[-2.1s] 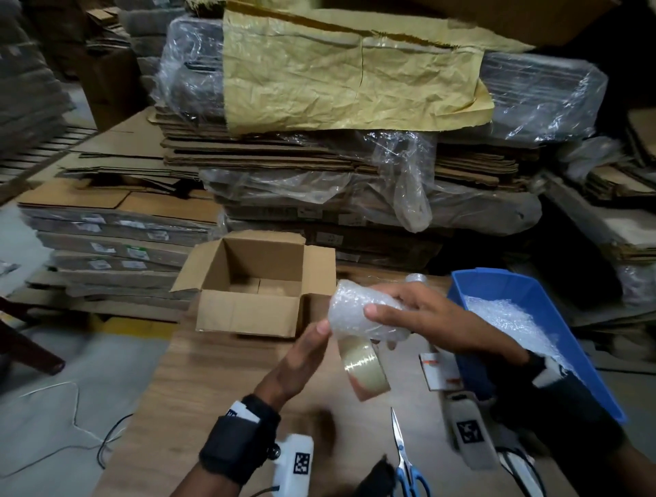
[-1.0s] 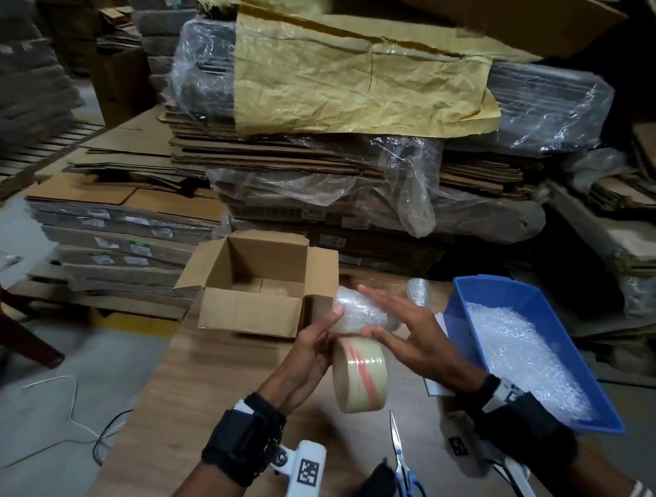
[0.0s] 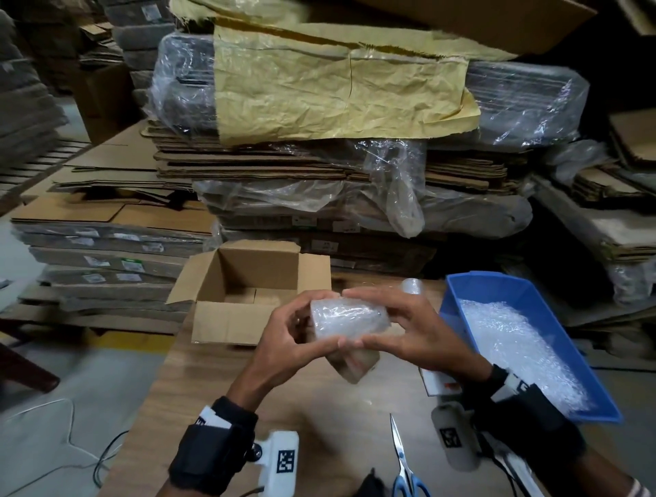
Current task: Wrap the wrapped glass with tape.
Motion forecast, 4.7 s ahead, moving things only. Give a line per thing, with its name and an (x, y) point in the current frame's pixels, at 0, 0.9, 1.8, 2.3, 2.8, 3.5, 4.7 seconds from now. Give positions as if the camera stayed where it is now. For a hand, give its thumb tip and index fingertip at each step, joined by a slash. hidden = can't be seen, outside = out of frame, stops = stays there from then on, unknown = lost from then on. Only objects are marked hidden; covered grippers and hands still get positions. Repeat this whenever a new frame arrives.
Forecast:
bubble-wrapped glass: (348, 319) (324, 311) (312, 330) (323, 330) (318, 327) (328, 327) (314, 334)
roll of clear tape: (355, 362) (357, 345) (350, 344) (352, 290) (360, 280) (385, 283) (364, 301)
left hand: (342, 334)/(333, 294) (312, 303)/(316, 304) (323, 321)/(321, 315) (335, 341)/(328, 303) (318, 321)/(317, 306) (322, 321)/(331, 300) (319, 304)/(321, 308)
right hand: (357, 341)/(350, 289) (342, 348)/(357, 358) (355, 330)/(349, 338) (374, 283)/(350, 267) (377, 280)/(359, 262) (374, 284)/(383, 268) (334, 328)/(362, 304)

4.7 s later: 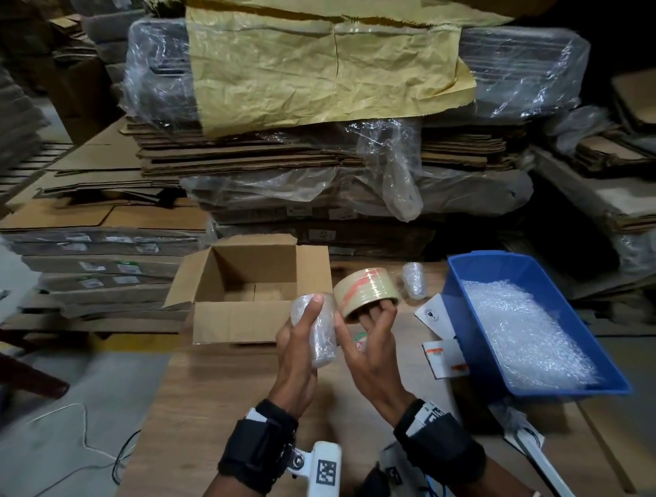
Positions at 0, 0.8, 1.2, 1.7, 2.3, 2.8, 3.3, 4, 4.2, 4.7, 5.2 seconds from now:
bubble-wrapped glass: (317, 330) (313, 346) (315, 368) (306, 379) (306, 377) (312, 383) (317, 406) (330, 390) (328, 389) (318, 406) (306, 399)
roll of clear tape: (366, 293) (354, 336) (353, 349) (344, 370) (360, 380) (357, 370) (361, 406) (375, 400) (372, 399) (360, 394) (351, 400)
left hand: (320, 300)/(322, 302) (312, 308)/(320, 315) (337, 339)/(328, 339) (309, 331)/(317, 353) (295, 341)/(311, 357) (337, 363)/(325, 354) (335, 372)/(325, 379) (325, 402)/(331, 356) (321, 404)/(328, 358) (343, 386)/(334, 359) (331, 372)/(318, 384)
right hand: (336, 322)/(364, 296) (328, 341)/(347, 326) (328, 353)/(340, 334) (326, 365)/(337, 362) (337, 379)/(355, 373) (338, 365)/(355, 363) (349, 385)/(357, 396) (372, 368)/(362, 373) (370, 368)/(360, 374) (345, 397)/(349, 385) (334, 409)/(343, 395)

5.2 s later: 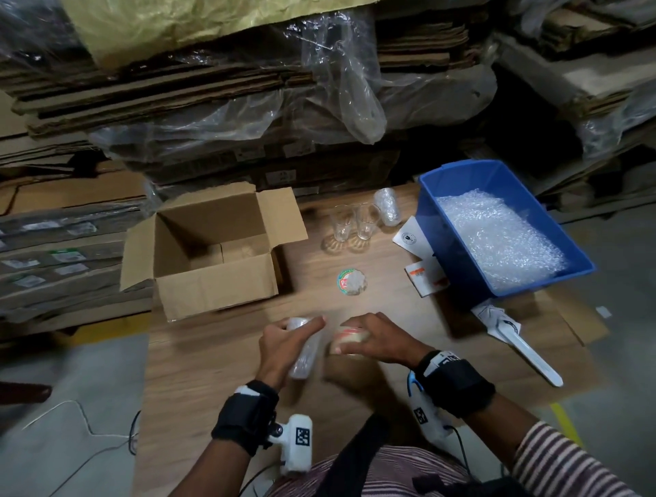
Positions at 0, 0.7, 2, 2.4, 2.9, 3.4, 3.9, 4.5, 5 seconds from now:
bubble-wrapped glass: (303, 348) (307, 338) (311, 336) (314, 338) (312, 341) (314, 343) stops
roll of clear tape: (348, 339) (336, 338) (340, 324) stops
blue-handled scissors: (414, 379) (414, 379) hidden (415, 365) (415, 366) (378, 363) (361, 362) (341, 349) (340, 353)
left hand: (323, 317)/(312, 331) (329, 310)/(317, 320) (324, 306)/(320, 315) (321, 309)/(322, 315) (316, 307)/(315, 317) (316, 310)/(313, 320) (309, 310)/(307, 317) (310, 316)/(308, 322) (310, 317)/(307, 323)
right hand: (333, 351)/(339, 335) (324, 345)/(326, 319) (349, 337)/(343, 297) (411, 375)/(422, 369) (412, 385)/(428, 380) (380, 359)/(372, 387) (367, 358)/(362, 396) (343, 345)/(344, 383) (338, 359)/(340, 384)

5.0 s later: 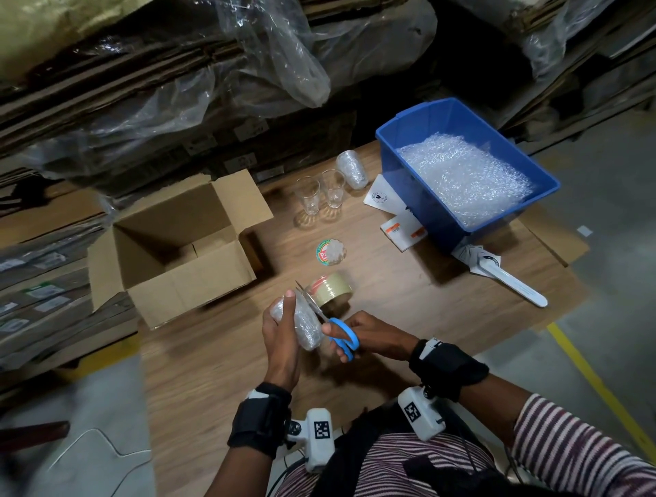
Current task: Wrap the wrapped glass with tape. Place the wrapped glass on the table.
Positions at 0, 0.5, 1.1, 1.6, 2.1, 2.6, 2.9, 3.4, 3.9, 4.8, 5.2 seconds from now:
bubble-wrapped glass: (300, 321) (300, 321) (278, 340) (290, 328) (333, 274) (353, 247) (354, 239) (341, 220) (369, 206) (365, 210) (367, 203)
blue-handled scissors: (326, 320) (327, 323) (342, 320) (377, 288) (374, 305) stops
left hand: (290, 292)/(291, 300) (288, 292)/(291, 301) (283, 315)/(274, 314) (306, 315)/(281, 292) (328, 263)/(327, 252) (357, 247)/(367, 241) (346, 252)/(357, 241) (346, 225)/(356, 238) (344, 198)/(351, 200) (333, 212)/(339, 208) (318, 209)/(306, 208)
right hand: (323, 325)/(332, 349) (320, 332)/(335, 353) (337, 325)/(344, 343) (396, 302)/(404, 311) (320, 296)/(332, 237) (355, 252)/(352, 235) (366, 255)/(362, 208) (343, 232)/(345, 209) (369, 209)/(369, 201) (366, 215)/(372, 210) (362, 201)/(370, 182)

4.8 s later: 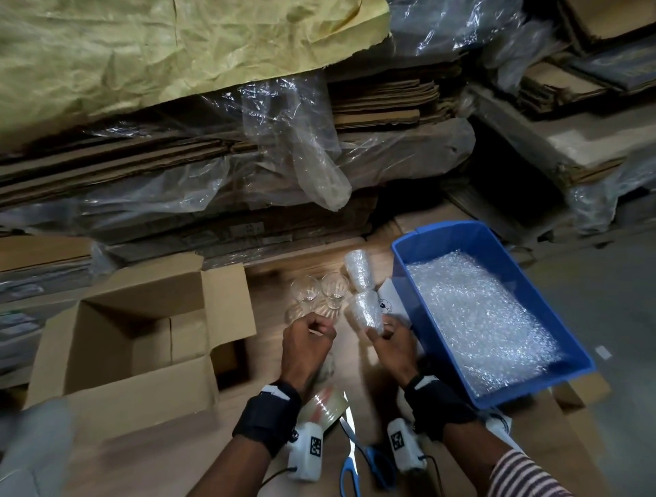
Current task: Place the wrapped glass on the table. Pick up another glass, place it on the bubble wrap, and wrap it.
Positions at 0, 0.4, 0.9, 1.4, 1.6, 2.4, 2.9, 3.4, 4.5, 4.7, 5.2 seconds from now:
clear glass mug: (303, 297) (303, 297) (307, 298) (302, 307) (303, 311) (262, 445) (264, 491) outside outside stops
left hand: (327, 331)/(334, 330) (311, 323)/(298, 319) (307, 315)/(289, 274) (306, 323)/(299, 305) (308, 325)/(298, 305) outside/(251, 452) outside/(252, 483) outside/(250, 486) (471, 365)/(463, 337) (470, 362)/(461, 335) (467, 359)/(460, 332)
right hand: (365, 332)/(373, 326) (362, 322)/(376, 301) (312, 315)/(310, 296) (307, 321)/(301, 304) (312, 327)/(307, 305) (277, 487)/(271, 440) outside/(275, 486) outside (466, 346)/(478, 310) (467, 345)/(473, 317) (489, 330)/(487, 315)

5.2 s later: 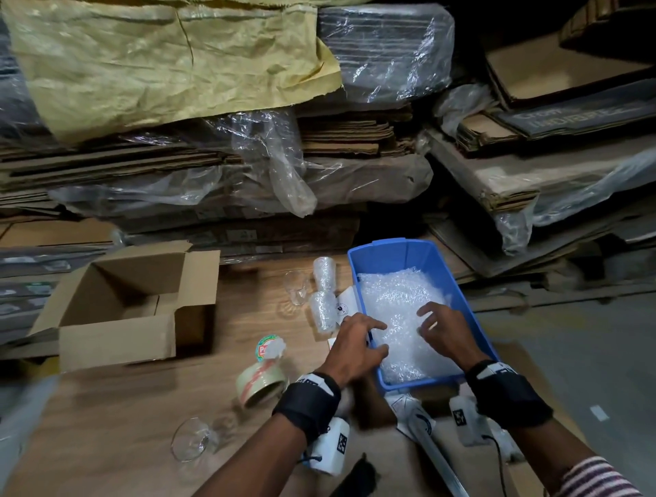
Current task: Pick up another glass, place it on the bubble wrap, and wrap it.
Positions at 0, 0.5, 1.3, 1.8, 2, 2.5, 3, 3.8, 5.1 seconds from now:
bubble wrap sheet: (406, 321) (407, 324) (418, 324) (406, 323) (405, 326) (402, 336) (404, 330) (282, 345) (233, 378)
left hand: (385, 346)/(385, 325) (386, 345)/(384, 319) (410, 295)/(393, 291) (367, 290)/(376, 291) (365, 281)/(370, 287) (360, 282)/(363, 281) (351, 321)/(353, 312) (204, 319)/(216, 309) (140, 378)/(158, 378)
right hand: (421, 333)/(421, 320) (420, 326)/(424, 327) (416, 354)/(393, 347) (405, 330)/(395, 293) (421, 311)/(407, 281) (418, 320)/(398, 281) (426, 302)/(406, 276) (340, 363)/(339, 321) (329, 352)/(314, 349)

